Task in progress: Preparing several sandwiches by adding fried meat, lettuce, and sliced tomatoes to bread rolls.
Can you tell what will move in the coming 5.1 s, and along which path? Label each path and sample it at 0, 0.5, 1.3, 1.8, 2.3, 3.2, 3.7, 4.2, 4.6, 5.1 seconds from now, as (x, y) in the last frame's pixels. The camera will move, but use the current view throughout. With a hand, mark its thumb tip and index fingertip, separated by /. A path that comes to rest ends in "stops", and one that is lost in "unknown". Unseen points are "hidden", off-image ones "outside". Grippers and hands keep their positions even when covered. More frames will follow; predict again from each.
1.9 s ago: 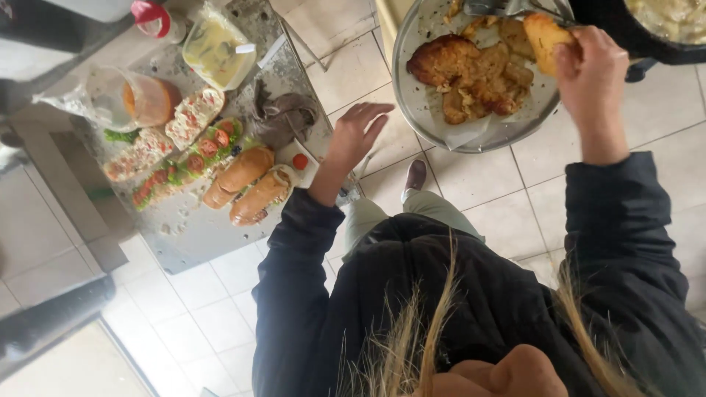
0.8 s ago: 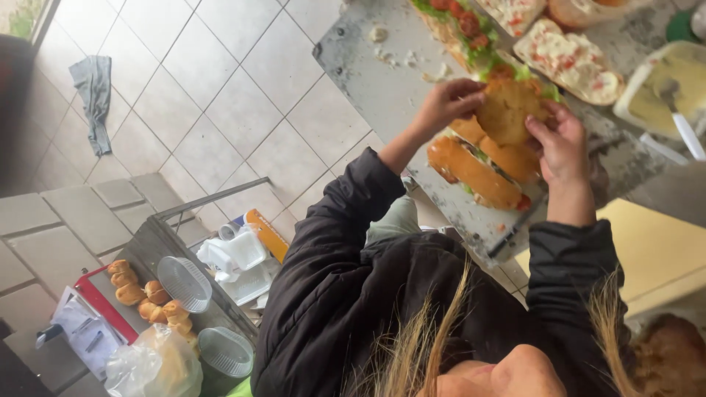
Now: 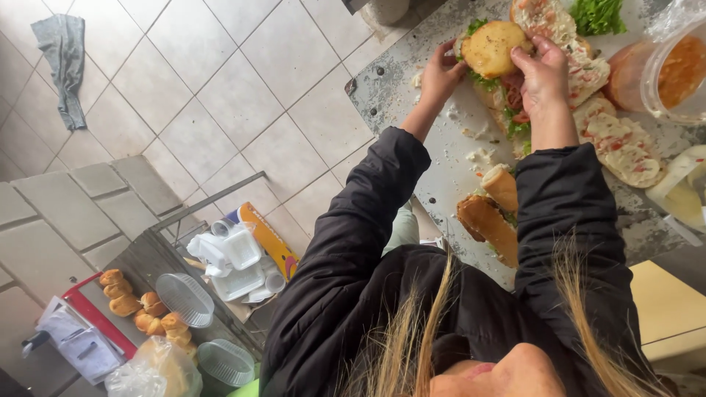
round golden fried cutlet: (494, 50) (513, 78) (591, 304) (544, 289) (560, 301) (559, 283) (561, 288) (554, 279) (560, 285) (579, 250)
black-handled knife: hidden hidden (540, 284) (567, 324) (558, 305) (551, 282) (562, 314) (605, 309) outside (632, 247)
thin strip of fried cutlet: hidden hidden hidden hidden hidden hidden (571, 297) (587, 308) (602, 354) outside
left hand: (465, 63)/(455, 41) (455, 55)/(459, 50) (589, 301)/(597, 279) (541, 287)/(542, 267) (542, 311)/(581, 296) (540, 286)/(571, 275) (548, 294)/(578, 273) (556, 270)/(581, 259) (567, 271)/(576, 266) (565, 247)/(577, 222)
right hand: (515, 47)/(519, 31) (536, 85)/(543, 67) (534, 295)/(561, 299) (563, 345)/(571, 343) (551, 327)/(557, 332) (547, 304)/(558, 303) (559, 337)/(567, 337) (592, 324)/(603, 326) outside (595, 263)/(602, 267)

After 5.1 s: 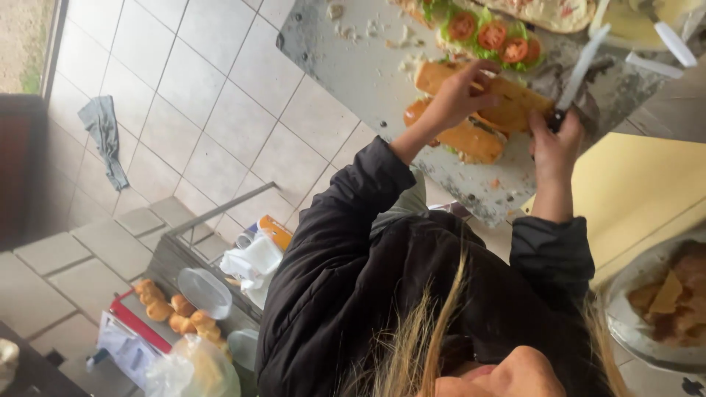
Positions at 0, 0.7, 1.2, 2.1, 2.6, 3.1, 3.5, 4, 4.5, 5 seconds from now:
round golden fried cutlet: (513, 105) (474, 35) (465, 26) stops
black-handled knife: (574, 84) (524, 13) (588, 50) outside outside outside outside outside (704, 230) (585, 60)
dark browned fried cutlet: (691, 265) (691, 265) (691, 265) outside (684, 271) outside (697, 268) stops
oval golden fried cutlet: outside outside outside outside outside outside outside outside (635, 209) (510, 71)
left hand: (496, 107)/(498, 75) (445, 22)/(451, 6) (482, 30)/(502, 10) outside (692, 280)/outside outside outside (641, 251)/(672, 223) (676, 228)/(695, 201) (489, 60)/(493, 47)
right hand: (533, 111)/(543, 114) (488, 32)/(504, 40) (551, 74)/(570, 67) outside outside outside outside outside unknown

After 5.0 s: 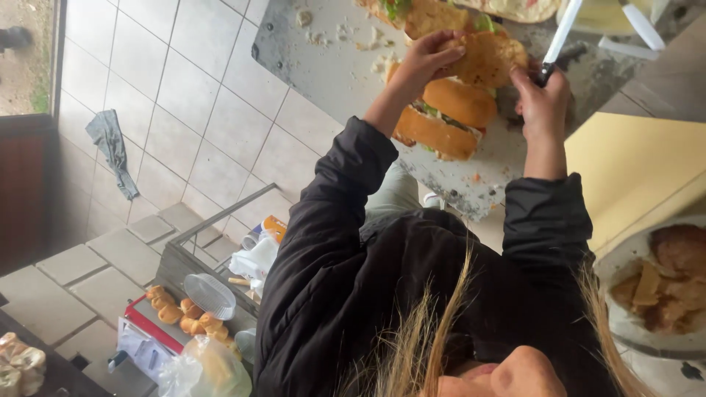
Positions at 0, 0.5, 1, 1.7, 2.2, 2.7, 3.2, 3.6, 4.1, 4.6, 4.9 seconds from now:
round golden fried cutlet: (435, 19) (435, 19) (427, 18) (427, 19) (429, 14) (452, 23) stops
black-handled knife: (557, 44) (547, 20) (470, 56) (469, 41) (463, 55) (463, 52) (487, 69) (572, 145) outside outside outside
oval golden fried cutlet: (485, 60) (490, 34) (491, 41) (495, 41) (491, 39) (502, 44) stops
large golden fried cutlet: (684, 300) (684, 300) (684, 300) (684, 300) (684, 300) (684, 300) (684, 300) (684, 300) (684, 300) (696, 300) (696, 309)
left hand: (461, 50)/(465, 36) (473, 22)/(470, 8) (465, 30)/(463, 19) (467, 27)/(465, 18) (468, 24)/(465, 10) outside outside (473, 29)/(475, 14) (654, 287)/(660, 283) (638, 295)/(686, 290) (642, 294)/(678, 287)
right hand: (517, 67)/(528, 66) (516, 47)/(533, 44) (470, 86)/(484, 56) (461, 83)/(479, 47) (458, 94)/(475, 61) (463, 96)/(474, 69) (484, 99)/(499, 72) (566, 177)/(578, 171) outside outside outside

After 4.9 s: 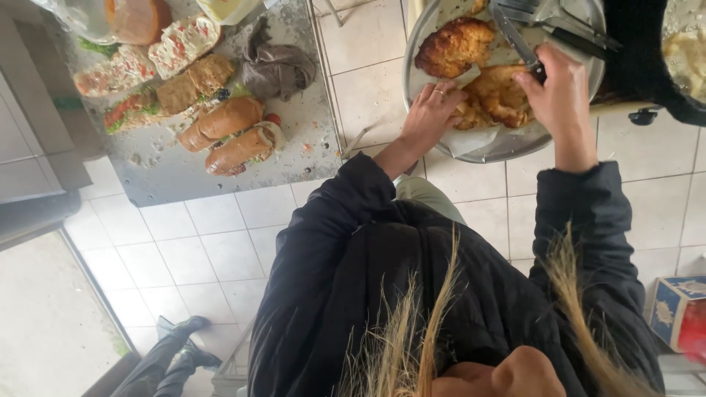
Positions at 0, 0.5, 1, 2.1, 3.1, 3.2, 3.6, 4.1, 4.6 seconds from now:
black-handled knife: (522, 46) (540, 22) (514, 61) (520, 52) (533, 52) (538, 46) (540, 25) (528, 40) (487, 49)
large golden fried cutlet: (496, 93) (505, 47) (474, 55) (472, 48) (486, 79) (478, 71) (473, 54) (477, 52) (479, 46)
left hand: (457, 121)/(463, 93) (500, 60)/(499, 28) (465, 56)/(453, 51) (464, 57)/(457, 25) (472, 77)/(479, 46) (464, 76)/(464, 39) (455, 46)/(451, 20) (468, 30)/outside (462, 54)/(449, 8)
right hand: (517, 77)/(536, 64) (523, 48)/(555, 30) (525, 92)/(527, 69) (527, 90)/(530, 66) (510, 76)/(531, 48) (516, 72)/(543, 43) (509, 62)/(520, 61) (501, 75)/(510, 77) (496, 88)/(503, 67)

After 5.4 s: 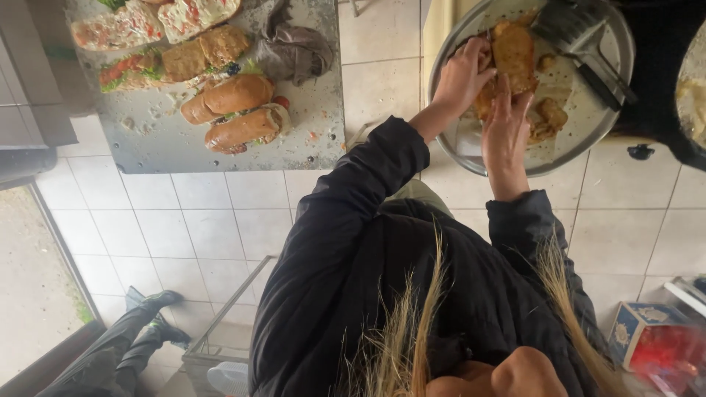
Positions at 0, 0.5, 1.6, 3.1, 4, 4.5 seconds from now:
black-handled knife: (494, 66) (501, 81) (547, 82) hidden hidden hidden
large golden fried cutlet: (513, 60) (516, 62) (517, 65) (188, 89) (112, 76) (118, 79)
left hand: (492, 66)/(485, 44) (496, 61)/(493, 45) (486, 83)/(484, 69) (146, 95)/(154, 88) (99, 87)/(83, 87) (110, 90)/(98, 86)
right hand: (499, 100)/(507, 72) (503, 118)/(509, 85) (545, 98)/(557, 90) (181, 86)/(175, 71) (102, 81)/(91, 69) (101, 84)/(80, 59)

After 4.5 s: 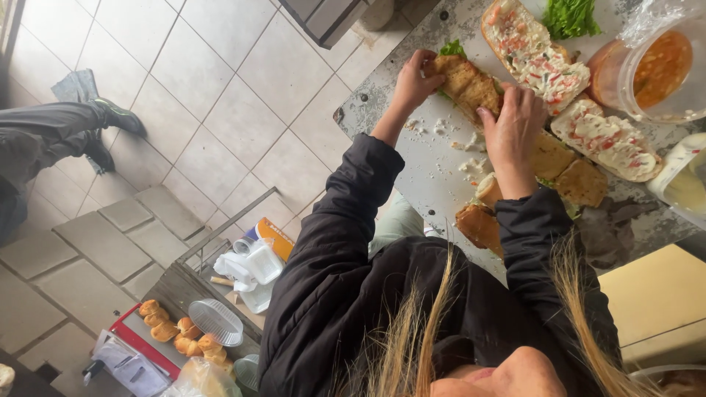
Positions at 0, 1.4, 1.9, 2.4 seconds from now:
large golden fried cutlet: (467, 87) (482, 76) stops
left hand: (443, 76)/(433, 54) (477, 107)/(490, 86) (616, 241)/(652, 229) outside
right hand: (479, 111)/(506, 87) (525, 152)/(549, 129) (613, 352)/(650, 358) outside

